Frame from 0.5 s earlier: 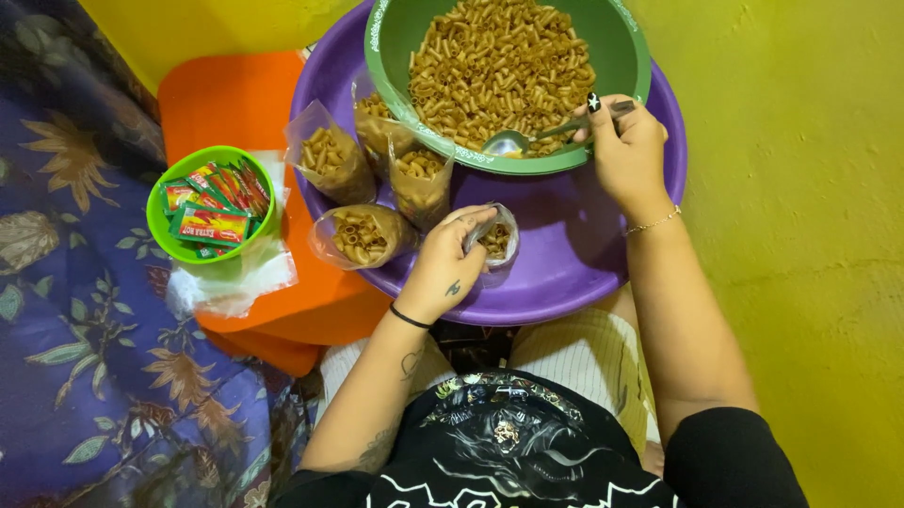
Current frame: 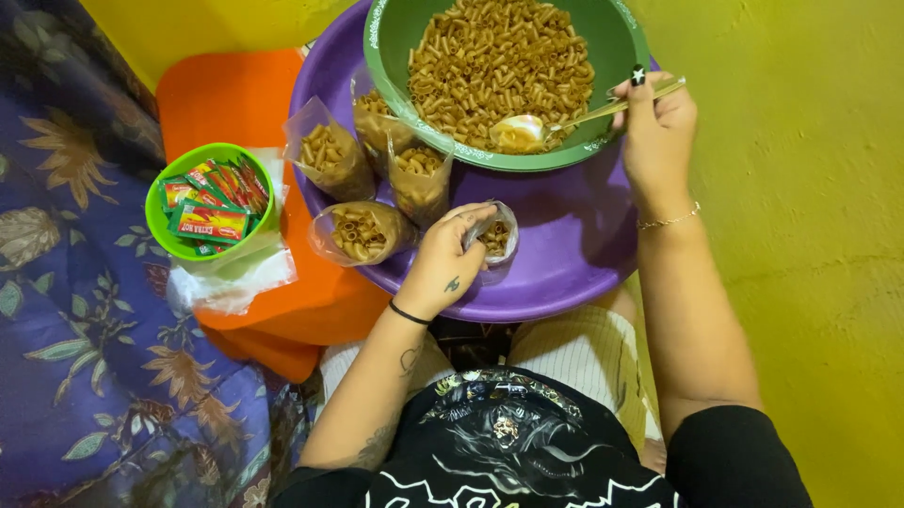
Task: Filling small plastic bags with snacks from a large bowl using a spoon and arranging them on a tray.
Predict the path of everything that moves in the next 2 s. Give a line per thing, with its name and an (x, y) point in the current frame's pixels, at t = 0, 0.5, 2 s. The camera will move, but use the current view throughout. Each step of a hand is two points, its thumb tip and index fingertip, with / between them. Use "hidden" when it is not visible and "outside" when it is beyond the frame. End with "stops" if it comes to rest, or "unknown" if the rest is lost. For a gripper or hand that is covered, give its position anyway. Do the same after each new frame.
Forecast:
metal spoon: (588, 116) (572, 196) (528, 236)
right hand: (638, 79)/(620, 92) (609, 148)/(598, 165) (557, 242)/(559, 244)

